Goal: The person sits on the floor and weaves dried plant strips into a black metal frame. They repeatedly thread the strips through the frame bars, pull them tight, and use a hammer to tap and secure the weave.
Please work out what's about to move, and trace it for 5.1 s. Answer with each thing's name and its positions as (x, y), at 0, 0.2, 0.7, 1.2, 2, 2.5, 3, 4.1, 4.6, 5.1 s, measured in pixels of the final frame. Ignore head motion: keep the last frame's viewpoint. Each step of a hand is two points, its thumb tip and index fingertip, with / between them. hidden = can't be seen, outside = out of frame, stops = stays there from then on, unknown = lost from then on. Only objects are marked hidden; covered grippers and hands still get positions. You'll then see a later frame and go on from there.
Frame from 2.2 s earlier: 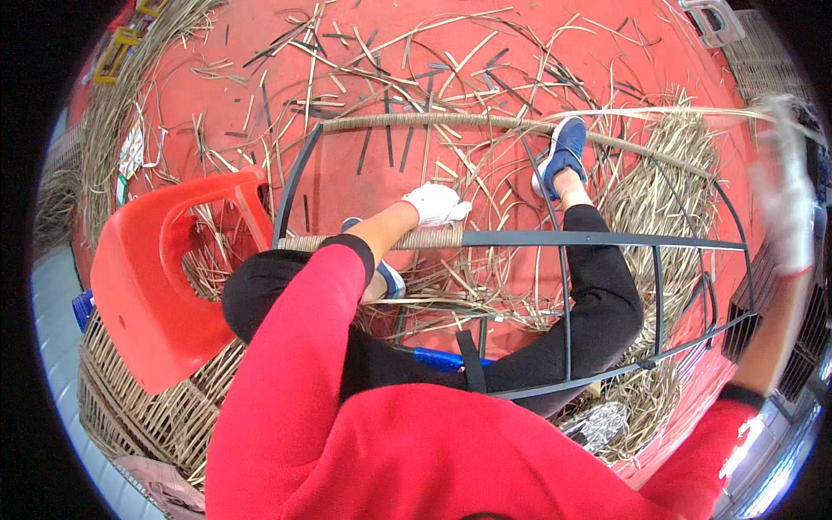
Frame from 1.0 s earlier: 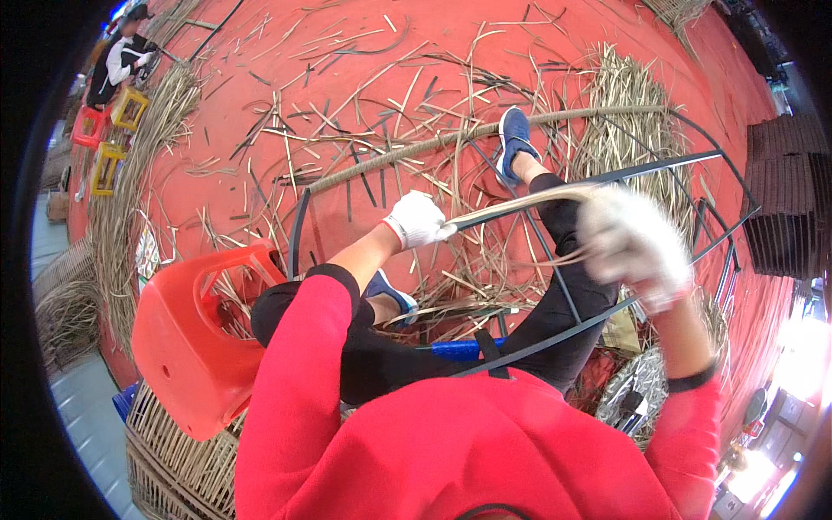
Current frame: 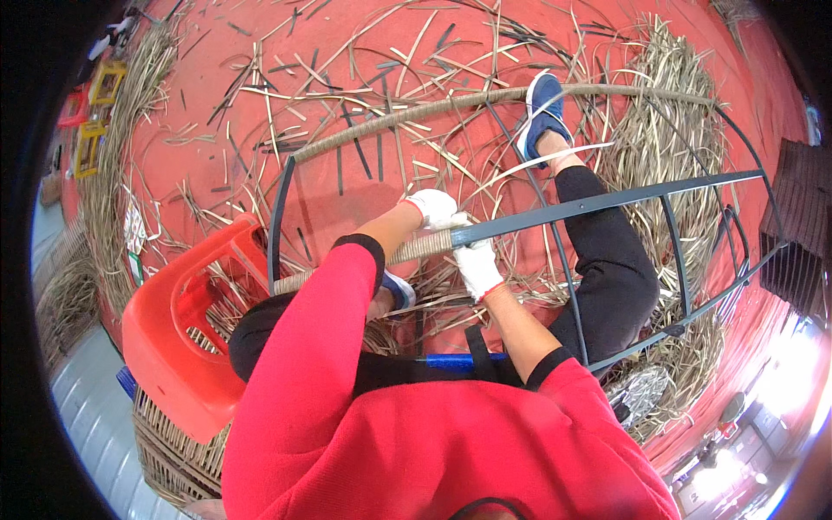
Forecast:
black metal frame: (514, 222) (516, 218) (525, 213) (522, 213) (522, 214) (536, 207) (531, 210) (525, 211) (537, 208) (541, 207)
tan weaving strips: (501, 177) (495, 160) (508, 301) (466, 174) (491, 145) (638, 304) (646, 131) (504, 268) (759, 309) (814, 278)
left hand: (457, 224)/(438, 222) (458, 212)/(432, 216) (466, 244)/(439, 228) (465, 202)/(439, 212) (462, 204)/(438, 217) (481, 229)/(451, 223) (476, 197)/(449, 208) (471, 233)/(447, 220) (493, 229)/(462, 220) (496, 211)/(466, 213)
right hand: (450, 233)/(449, 223) (458, 242)/(458, 237) (533, 321)/(522, 323) unknown

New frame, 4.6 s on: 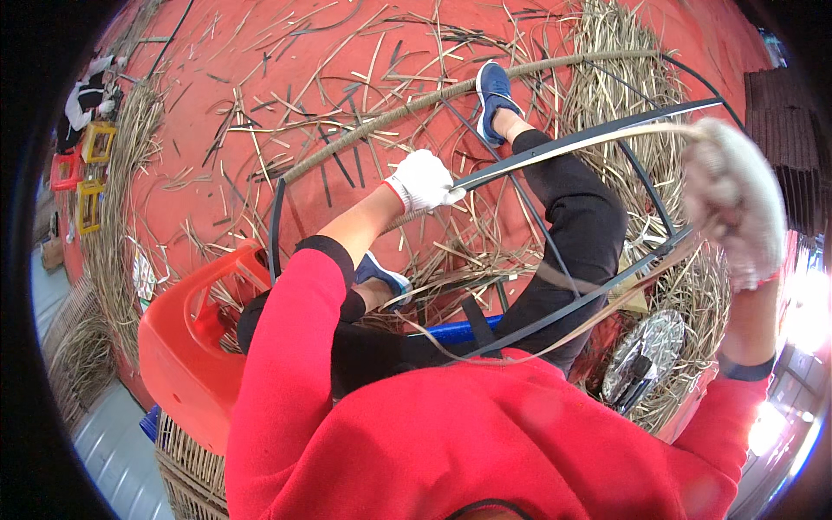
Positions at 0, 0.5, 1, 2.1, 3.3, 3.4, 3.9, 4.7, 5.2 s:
tan weaving strips: (682, 133) (728, 85) (433, 116) (453, 178) (444, 113) (450, 120) (474, 210) (485, 202) (579, 98)
left hand: (461, 197)/(433, 196) (459, 179)/(435, 189) (443, 164)/(424, 184) (458, 182)/(433, 199) (465, 174)/(447, 197) (467, 185)/(443, 203) (470, 204)/(450, 190) (454, 202)/(441, 189) (469, 167)/(442, 180)

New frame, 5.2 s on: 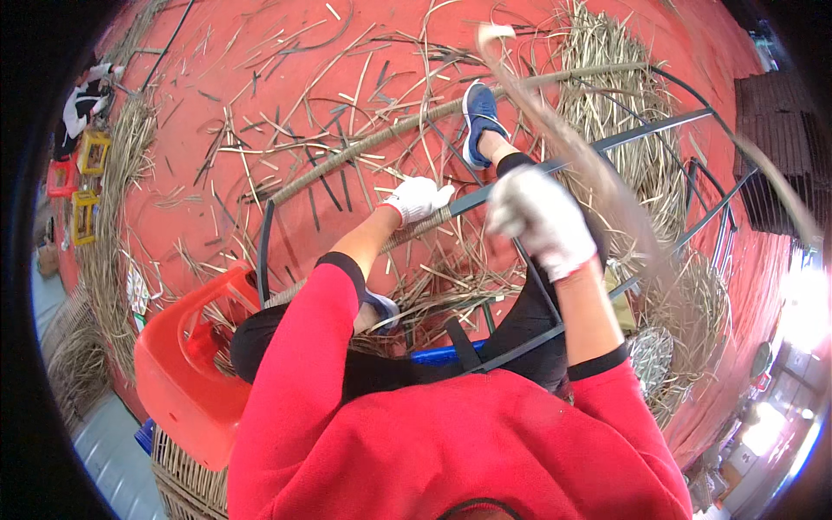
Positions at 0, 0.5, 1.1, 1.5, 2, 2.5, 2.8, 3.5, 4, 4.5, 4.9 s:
black metal frame: (484, 195) (484, 204) (494, 189) (490, 189) (483, 192) (487, 203) (492, 191) (469, 203) stops
tan weaving strips: (559, 130) (435, 153) (472, 231) (479, 223) (587, 153) (474, 133) (459, 223) (448, 245) (457, 252) (467, 259) (476, 259)
left hand: (454, 193)/(427, 206) (447, 209)/(432, 217) (462, 220)/(441, 211) (442, 225)/(431, 212) (454, 185)/(431, 200) (450, 204)/(432, 212) (465, 216)/(452, 204) (430, 239)/(411, 228) (444, 235)/(432, 215) (431, 242)/(418, 222) (439, 228)/(435, 217)
right hand: (525, 185)/(508, 201) (444, 216)/(431, 209) (477, 237)/(470, 247) (485, 224)/(478, 241) (535, 159)/(509, 167) (453, 218)/(446, 206) (461, 224)/(459, 220) (449, 253)/(449, 260) (458, 254)/(452, 267) (470, 266)/(466, 279) (480, 264)/(473, 278)

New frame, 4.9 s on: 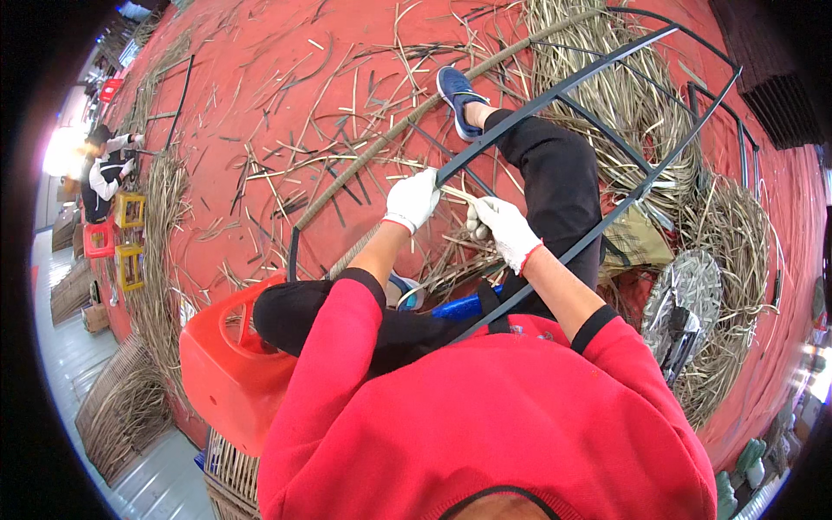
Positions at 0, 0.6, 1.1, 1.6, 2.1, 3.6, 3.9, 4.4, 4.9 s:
black metal frame: (463, 159) (466, 156) (463, 164) (481, 180) (467, 156) (480, 163) (486, 180) (470, 153) (467, 151)
tan weaving strips: (468, 199) (475, 167) (499, 135) (452, 189) (467, 199) (466, 146) (475, 175) (470, 200) (464, 189)
left hand: (438, 189)/(432, 181) (449, 189)/(427, 182) (439, 163)/(429, 180) (448, 190)/(440, 200) (446, 180)/(437, 174) (443, 162)/(436, 179) (447, 194)/(442, 202) (457, 176)/(440, 173) (448, 182)/(437, 174)
right hand: (474, 204)/(470, 218) (484, 163)/(480, 183) (478, 128)/(456, 138) (451, 197)/(448, 188) (473, 202)/(467, 209) (459, 188)/(457, 185) (450, 194)/(447, 190) (467, 201)/(465, 203) (471, 194)/(465, 199)

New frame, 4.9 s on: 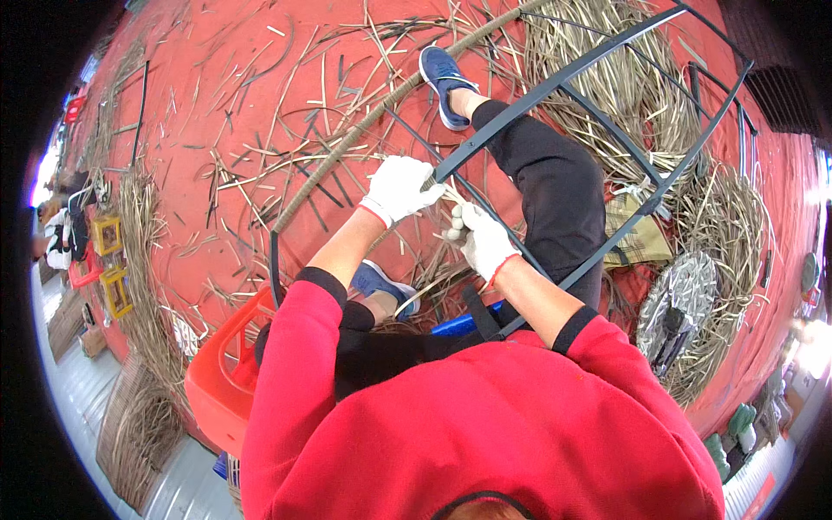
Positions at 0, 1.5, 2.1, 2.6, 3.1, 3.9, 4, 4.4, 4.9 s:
black metal frame: (459, 155) (481, 174) (468, 168) (466, 150) (467, 148) (468, 147) (466, 146) (472, 137) (465, 148)
tan weaving strips: (458, 200) (427, 152) (462, 187) (461, 188) (459, 201) (482, 179) (482, 164) (443, 139) (419, 113)
left hand: (439, 193)/(425, 181) (450, 177)/(445, 183) (442, 166)/(437, 180) (450, 159)/(450, 175) (449, 158)/(451, 175) (452, 162)/(444, 166) (453, 169)/(441, 160) (451, 156)/(439, 152) (441, 148)/(440, 150)
right hand: (466, 205)/(459, 212) (450, 186)/(448, 172) (463, 186)/(456, 184) (477, 182)/(473, 182) (463, 206)/(483, 188) (498, 174)/(497, 195) (495, 159)/(492, 180) (420, 91)/(412, 104) (392, 84)/(386, 102)

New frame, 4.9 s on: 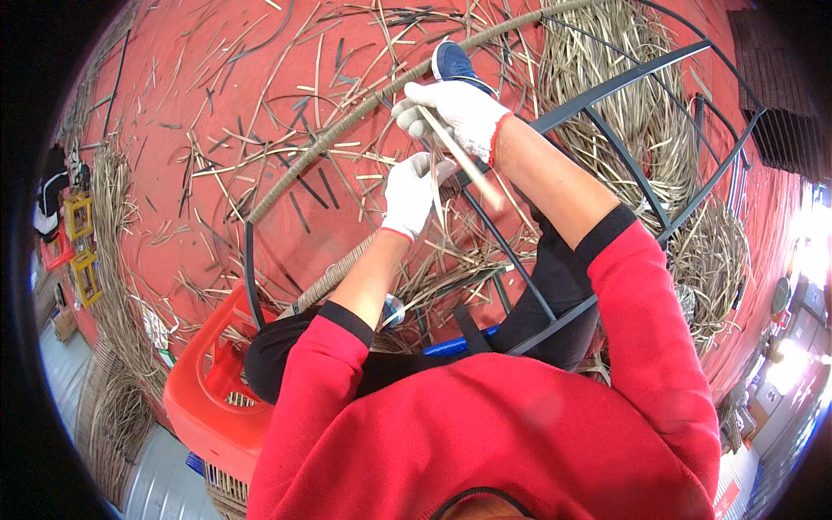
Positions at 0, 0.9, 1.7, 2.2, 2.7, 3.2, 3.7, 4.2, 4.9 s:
black metal frame: (477, 169) (482, 165) (480, 165) (483, 163) (476, 168) (476, 166) (478, 166) (478, 165) (471, 192)
tan weaving strips: (435, 127) (542, 226) (552, 254) (532, 204) (450, 114) (459, 100) (452, 117) (428, 94) (440, 181)
left hand: (451, 166)/(449, 167) (475, 205)/(474, 195) (471, 207)/(469, 195) (470, 197)/(473, 185) (469, 162)/(448, 169) (445, 137)/(452, 145) (461, 144)/(465, 150) (443, 116)/(451, 128) (436, 172)/(427, 181)
right hand: (409, 88)/(398, 109) (545, 233)/(546, 256) (558, 269)/(537, 257) (555, 203)/(519, 194) (445, 59)/(440, 74) (497, 77)/(468, 90) (463, 179)/(462, 180) (475, 160)/(472, 158) (447, 176)/(440, 170)

